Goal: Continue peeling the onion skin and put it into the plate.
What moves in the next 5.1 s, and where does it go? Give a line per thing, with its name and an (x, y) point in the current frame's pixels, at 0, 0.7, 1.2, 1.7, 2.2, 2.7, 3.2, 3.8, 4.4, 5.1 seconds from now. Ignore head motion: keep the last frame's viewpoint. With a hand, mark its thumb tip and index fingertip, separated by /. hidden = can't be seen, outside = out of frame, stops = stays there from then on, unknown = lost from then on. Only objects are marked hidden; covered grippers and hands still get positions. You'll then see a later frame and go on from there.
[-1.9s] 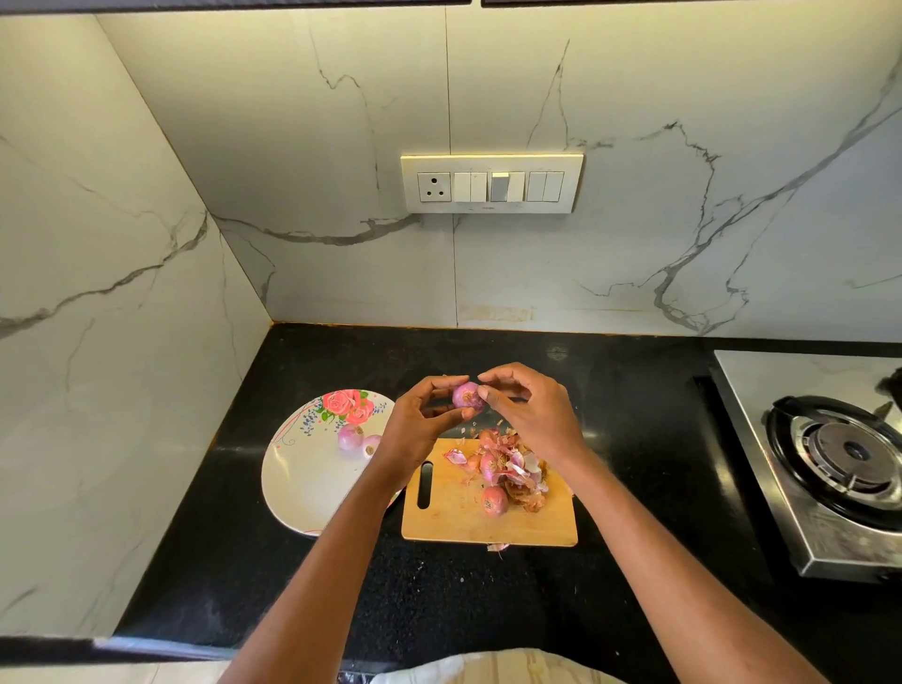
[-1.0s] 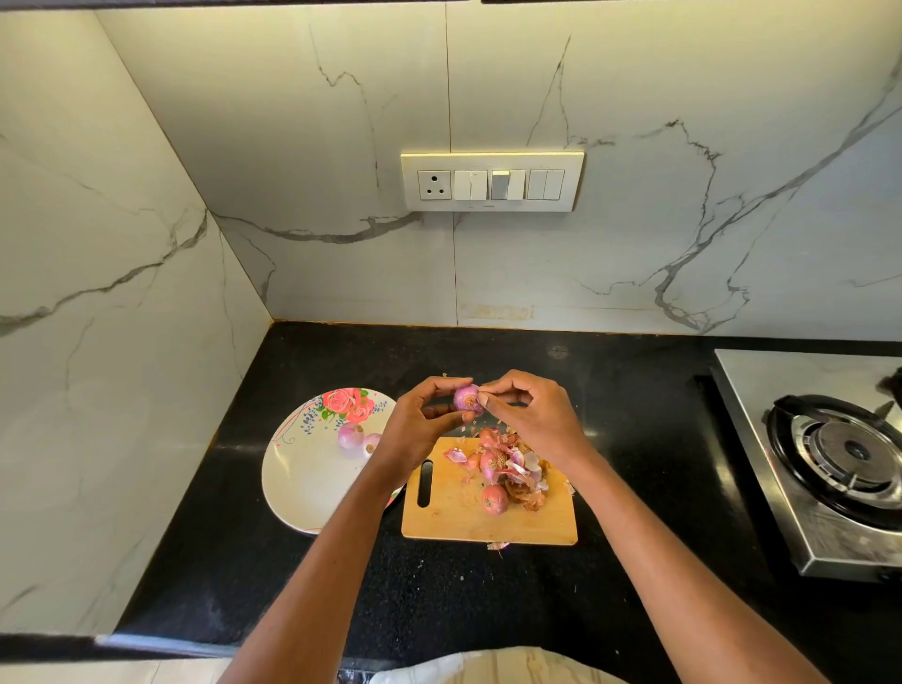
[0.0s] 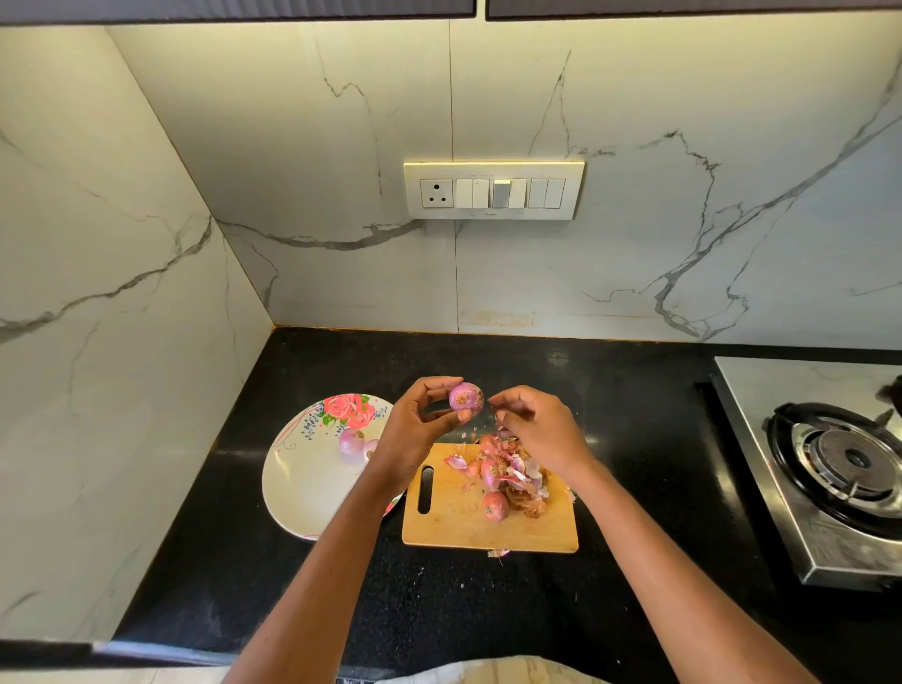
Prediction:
right hand: (501, 412)/(489, 402) (482, 403)/(483, 398) (480, 402)/(481, 392) (502, 408)/(493, 408) (483, 401)/(487, 390) (489, 396)/(489, 385) (479, 404)/(490, 386) (487, 401)/(483, 386) (482, 403)/(481, 396) (489, 400)/(488, 394)

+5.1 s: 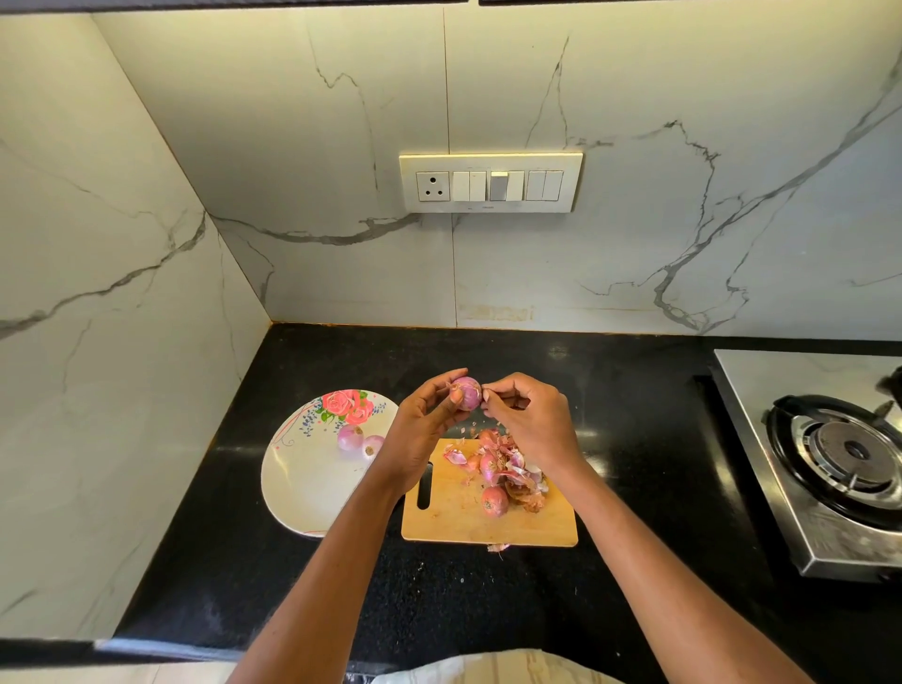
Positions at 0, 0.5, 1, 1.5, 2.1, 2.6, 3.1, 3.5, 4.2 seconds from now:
right hand: (485, 396)/(484, 390) (480, 393)/(492, 373) (492, 403)/(508, 382) (486, 390)/(481, 381) (483, 388)/(484, 384) (476, 390)/(478, 384) (478, 386)/(480, 376) (490, 389)/(487, 380) (497, 395)/(498, 387)

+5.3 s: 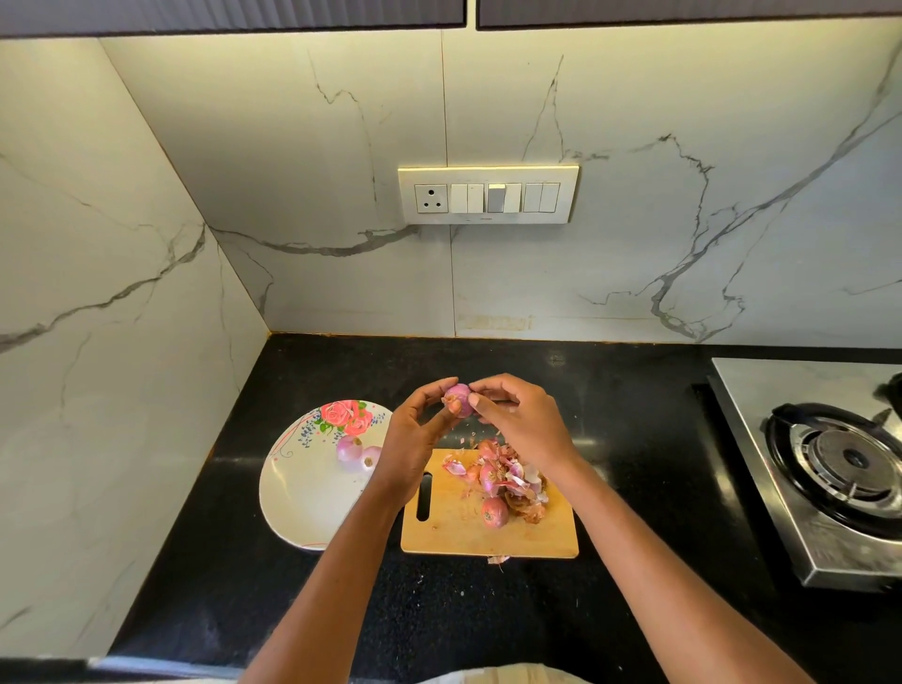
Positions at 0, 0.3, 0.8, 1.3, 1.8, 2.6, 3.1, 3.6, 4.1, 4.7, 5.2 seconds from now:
right hand: (470, 398)/(469, 389) (473, 403)/(472, 395) (481, 403)/(478, 394) (475, 401)/(478, 388) (495, 397)/(491, 389) (478, 404)/(476, 396) (478, 400)/(478, 395) (487, 391)/(484, 384) (488, 398)/(486, 391) (470, 395)/(471, 383) (479, 397)/(477, 388)

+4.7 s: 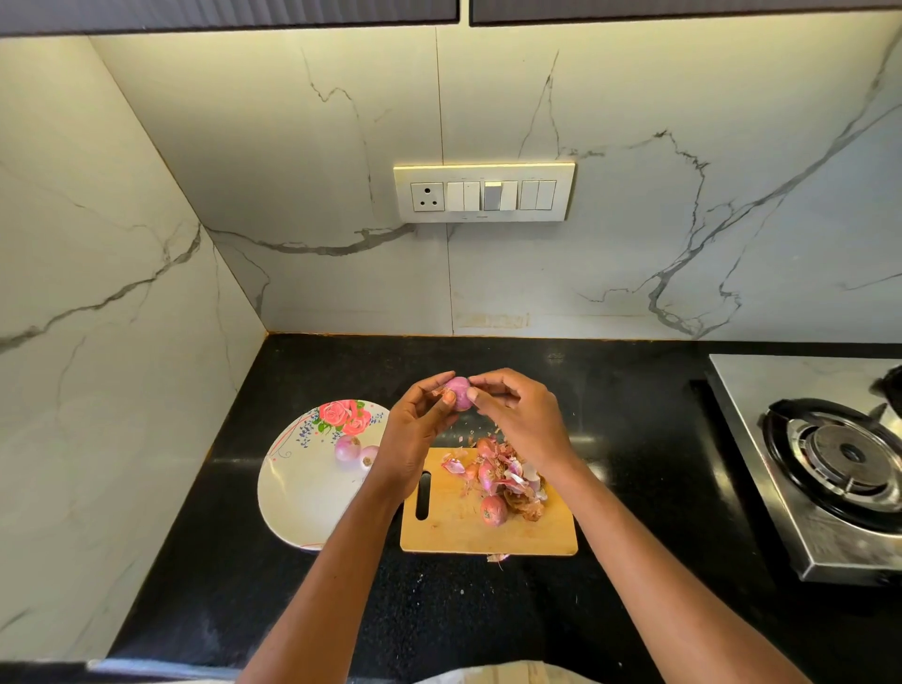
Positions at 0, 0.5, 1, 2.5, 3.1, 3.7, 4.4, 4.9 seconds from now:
right hand: (469, 394)/(469, 382) (477, 396)/(475, 387) (477, 398)/(475, 392) (491, 403)/(494, 391) (474, 397)/(476, 386) (476, 394)/(480, 380) (461, 400)/(462, 386) (474, 400)/(470, 389)

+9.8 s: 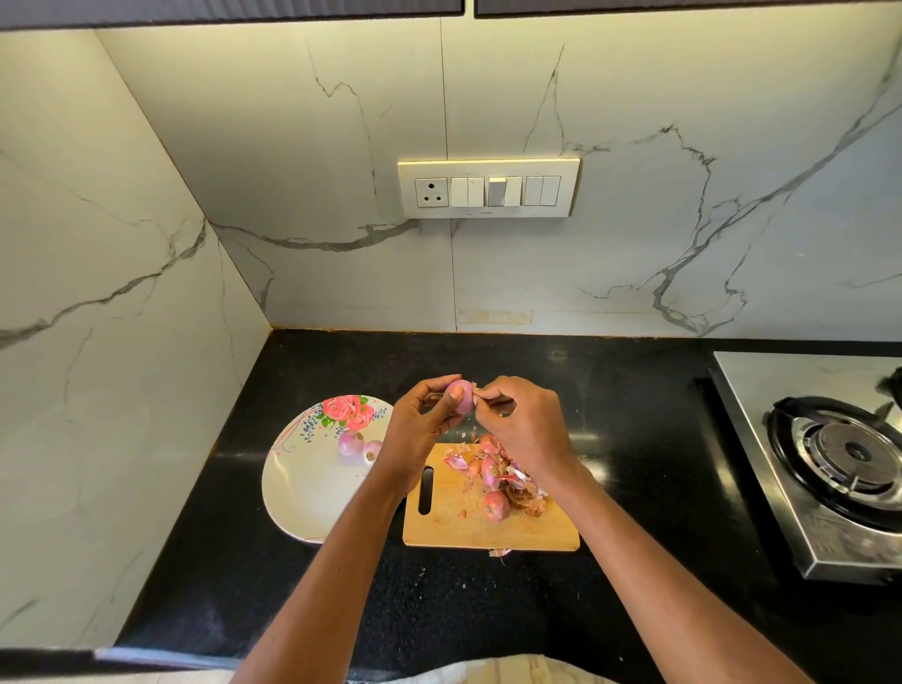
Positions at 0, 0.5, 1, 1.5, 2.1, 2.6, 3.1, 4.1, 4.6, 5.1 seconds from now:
left hand: (460, 393)/(459, 379) (453, 397)/(456, 380) (460, 393)/(455, 376) (459, 407)/(456, 383) (439, 391)/(451, 379) (441, 395)/(457, 388) (436, 391)/(447, 382) (460, 395)/(462, 381) (466, 406)/(461, 379) (459, 400)/(459, 380)
right hand: (474, 404)/(478, 394) (484, 393)/(482, 387) (474, 396)/(472, 386) (475, 400)/(479, 400) (486, 397)/(474, 378) (469, 402)/(473, 383) (497, 419)/(479, 411) (478, 394)/(482, 387) (475, 396)/(474, 389) (491, 394)/(485, 381)

